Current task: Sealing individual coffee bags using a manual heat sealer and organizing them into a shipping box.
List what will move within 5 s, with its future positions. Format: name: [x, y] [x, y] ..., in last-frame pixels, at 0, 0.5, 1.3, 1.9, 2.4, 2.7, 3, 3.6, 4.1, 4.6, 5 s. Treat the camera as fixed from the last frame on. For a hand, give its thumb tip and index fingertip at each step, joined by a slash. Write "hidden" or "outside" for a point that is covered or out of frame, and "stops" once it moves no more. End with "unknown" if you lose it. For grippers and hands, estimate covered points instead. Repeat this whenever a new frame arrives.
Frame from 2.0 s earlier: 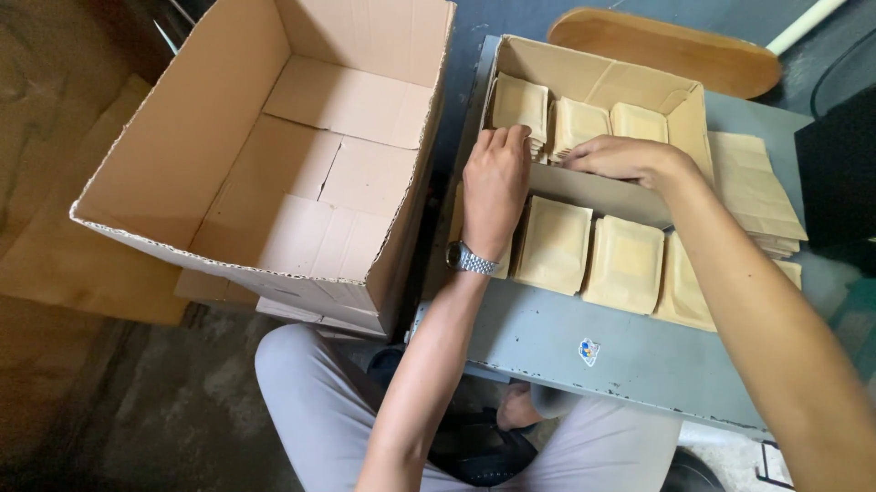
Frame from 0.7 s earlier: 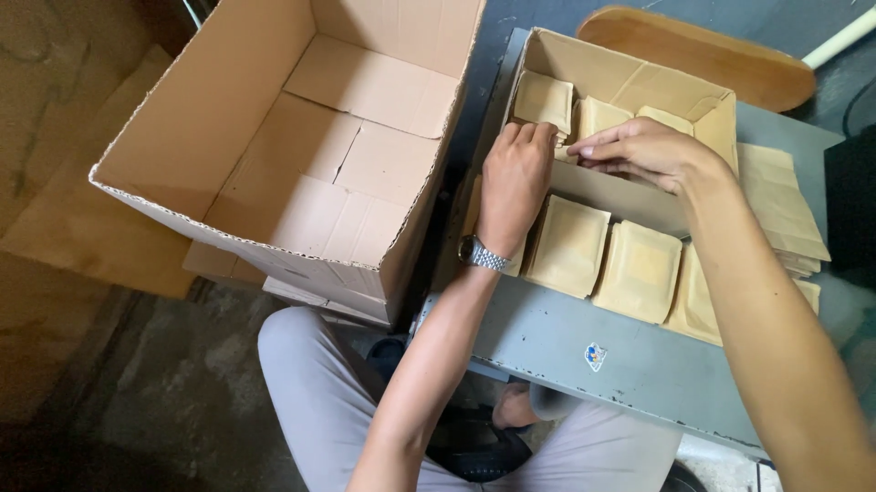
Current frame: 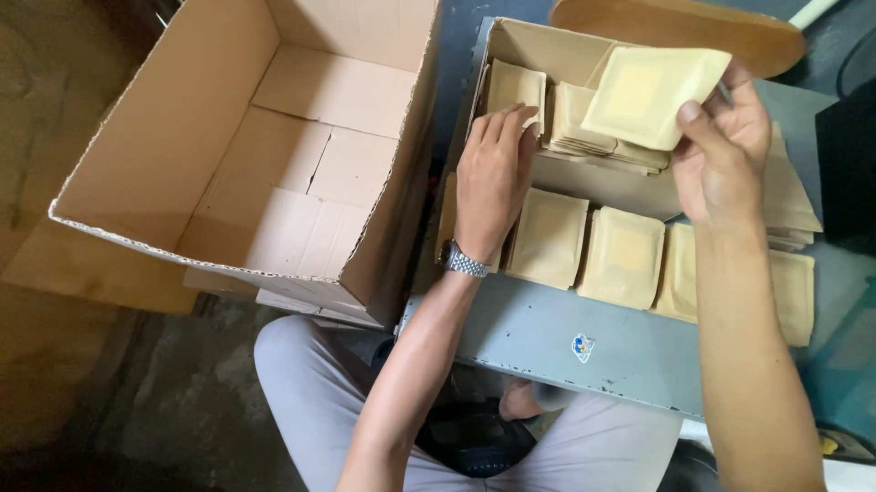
kraft paper coffee bag: [652, 94] [611, 171] [613, 186] [586, 160] [620, 187] [596, 172] [576, 157] [602, 179] [606, 187] [585, 168] [603, 192]
left hand: [528, 131]/[533, 111] [575, 140]/[572, 155] [576, 149]/[584, 154] [527, 135]/[543, 140] [583, 163]/[583, 159] [543, 140]/[556, 140] [517, 135]/[529, 135] [556, 144]/[566, 146] [570, 154]/[574, 149] [531, 138]/[544, 136] [574, 155]/[580, 153]
right hand: [683, 109]/[713, 54] [661, 152]/[660, 178] [670, 170]/[655, 195] [630, 175]/[621, 221] [679, 158]/[674, 193] [633, 173]/[635, 195] [618, 181]/[621, 191] [639, 175]/[640, 196] [648, 168]/[655, 186] [612, 189]/[618, 195] [647, 170]/[645, 180]

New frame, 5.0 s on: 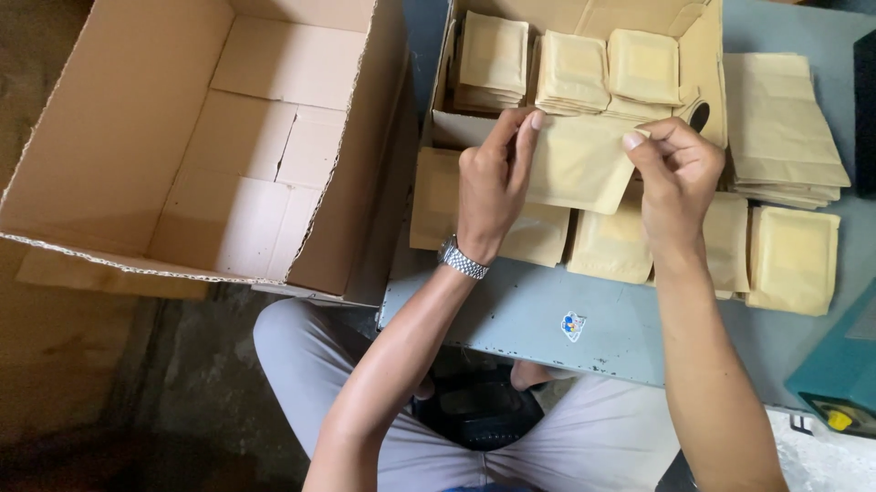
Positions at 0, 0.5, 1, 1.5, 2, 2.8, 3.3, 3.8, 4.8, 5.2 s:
kraft paper coffee bag: [578, 163] [551, 141] [577, 165] [564, 155] [591, 171] [703, 262] [789, 308] outside outside outside
teal heat sealer with lever: [840, 369] [840, 369] [840, 369] [840, 369] [840, 369] [840, 369] [840, 369] [840, 369] outside outside
left hand: [535, 124]/[544, 122] [479, 117]/[498, 111] [530, 131]/[540, 125] [499, 127]/[516, 125] [541, 147]/[550, 138] [704, 264]/[671, 251] [779, 297]/[738, 292] outside/[853, 286] outside outside
right hand: [632, 133]/[630, 144] [590, 159]/[598, 167] [632, 135]/[633, 155] [611, 142]/[609, 166] [662, 133]/[645, 160] [772, 248]/[746, 288] [817, 354]/[767, 372] outside outside outside

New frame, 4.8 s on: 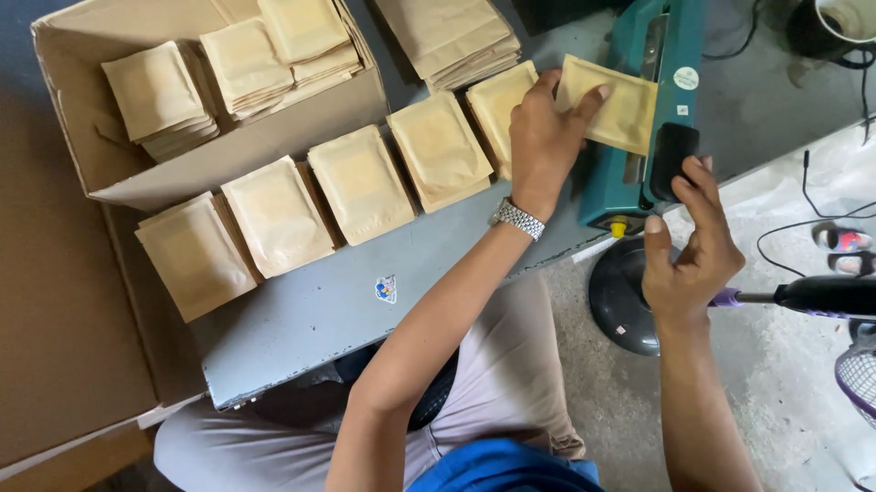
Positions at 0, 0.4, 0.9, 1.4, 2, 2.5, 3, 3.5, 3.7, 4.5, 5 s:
teal heat sealer with lever: [660, 109] [664, 108] [671, 91] [670, 94] [670, 96] [676, 97] [672, 99] [670, 100] [670, 100] [665, 103] [663, 103]
left hand: [605, 87]/[576, 79] [570, 80]/[561, 57] [565, 76]/[569, 43] [565, 97]/[571, 53] [565, 111]/[574, 89] [556, 115]/[579, 79] [553, 119]/[575, 76] [551, 122]/[571, 75] [551, 124]/[573, 78] [550, 126]/[574, 81] [568, 128]/[574, 83]
right hand: [659, 215]/[678, 183] [674, 215]/[676, 185] [682, 203]/[679, 182] stops

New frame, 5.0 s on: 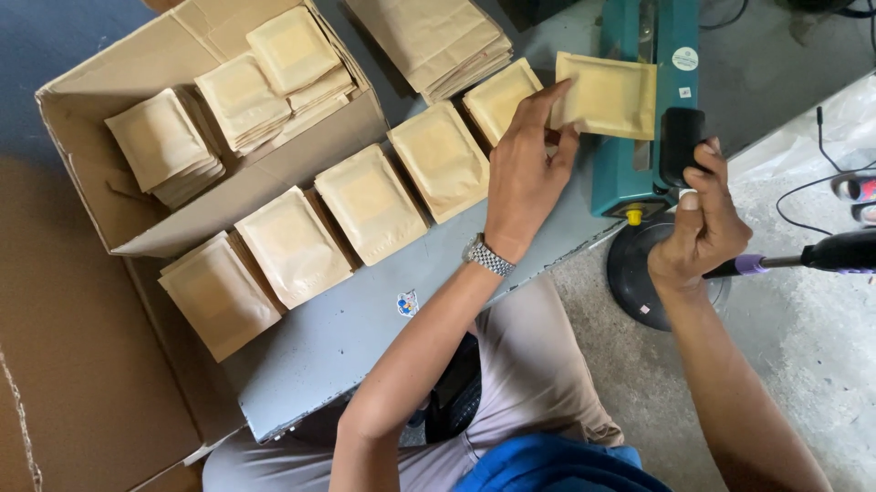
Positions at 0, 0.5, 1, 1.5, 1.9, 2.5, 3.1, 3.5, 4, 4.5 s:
kraft paper coffee bag: [605, 96] [603, 101] [605, 101] [607, 98] [619, 98] [596, 67] [618, 103] [613, 98] stops
teal heat sealer with lever: [665, 93] [663, 97] [662, 103] [667, 99] [680, 95] [690, 93] [678, 96] [669, 96] stops
left hand: [569, 128]/[569, 83] [576, 132]/[569, 86] [561, 139]/[572, 91] [556, 135]/[576, 88] [564, 130]/[584, 96] [550, 88]/[540, 87] [579, 79]/[570, 78] [575, 71]/[572, 69] [552, 83]/[552, 52] [562, 88]/[559, 56]
right hand: [695, 194]/[688, 172] [692, 197]/[689, 172] [691, 199]/[688, 174] [695, 198]/[690, 175] [707, 202]/[698, 173] [820, 187]/[754, 131] [784, 188]/[722, 151] [737, 202]/[692, 174] [730, 204]/[693, 174] [728, 203]/[695, 171]

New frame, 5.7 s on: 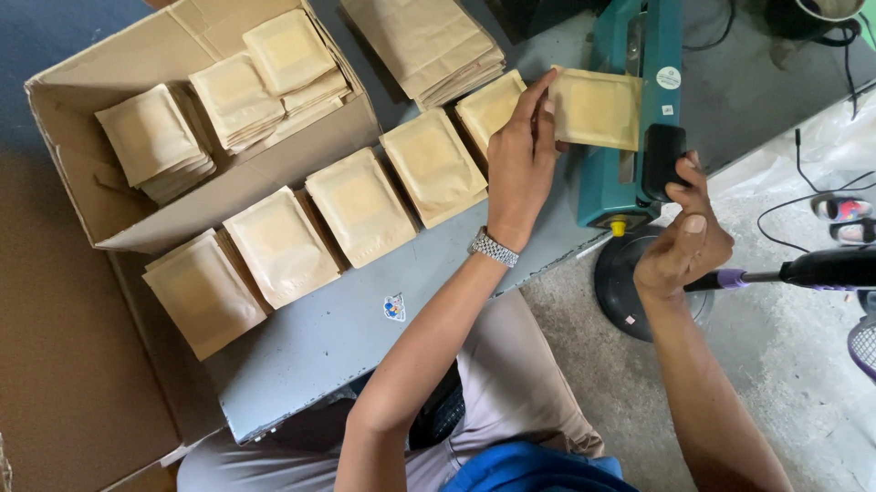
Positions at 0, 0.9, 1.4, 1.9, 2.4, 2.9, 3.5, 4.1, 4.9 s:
kraft paper coffee bag: [595, 109] [595, 109] [594, 110] [593, 111] [593, 112] [592, 116] [521, 142] [333, 236] [212, 257]
teal heat sealer with lever: [649, 108] [649, 109] [649, 108] [649, 110] [650, 110] [650, 109] [636, 121] [514, 208] [514, 208]
left hand: [546, 106]/[554, 75] [546, 110]/[550, 74] [548, 116]/[553, 77] [550, 119]/[554, 79] [566, 126]/[570, 94] [570, 129]/[570, 98] [482, 176]/[482, 141] [320, 300]/[308, 296] [144, 244]/[166, 255]
right hand: [700, 218]/[669, 188] [696, 218]/[670, 189] [697, 219]/[670, 191] [698, 221]/[669, 190] [700, 223]/[671, 191] [699, 227]/[673, 196] [690, 221]/[699, 179] [388, 233]/[389, 225] [168, 223]/[191, 202]

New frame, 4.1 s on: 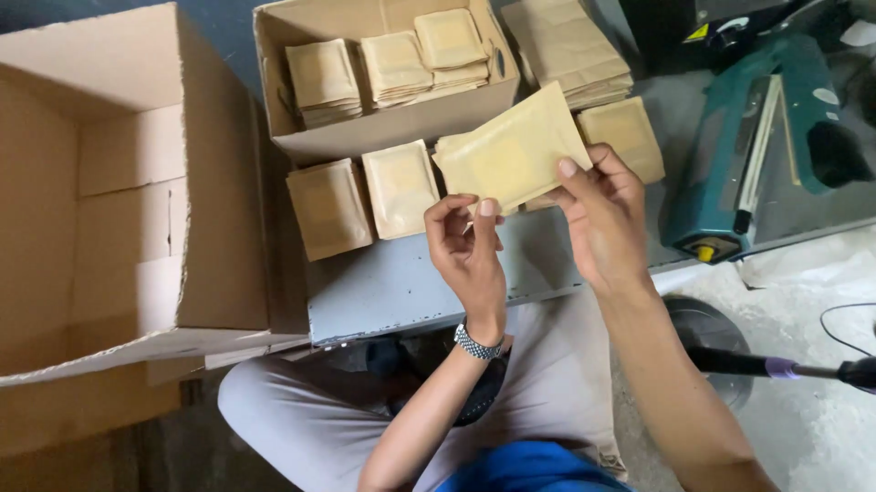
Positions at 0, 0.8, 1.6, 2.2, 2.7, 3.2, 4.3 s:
kraft paper coffee bag: [515, 153] [418, 144] [412, 128] [406, 136] [409, 136] [403, 141] [415, 128]
left hand: [485, 202]/[473, 200] [386, 115]/[390, 131] [362, 102]/[377, 117] [366, 109]/[376, 124] [368, 115]/[380, 128] [361, 112]/[375, 120] [370, 115]/[380, 131]
right hand: [561, 161]/[559, 158] [396, 109]/[413, 101] [432, 91]/[444, 105] [426, 102]/[435, 103] [427, 99]/[432, 103] [424, 104]/[435, 103] [438, 91]/[447, 98]

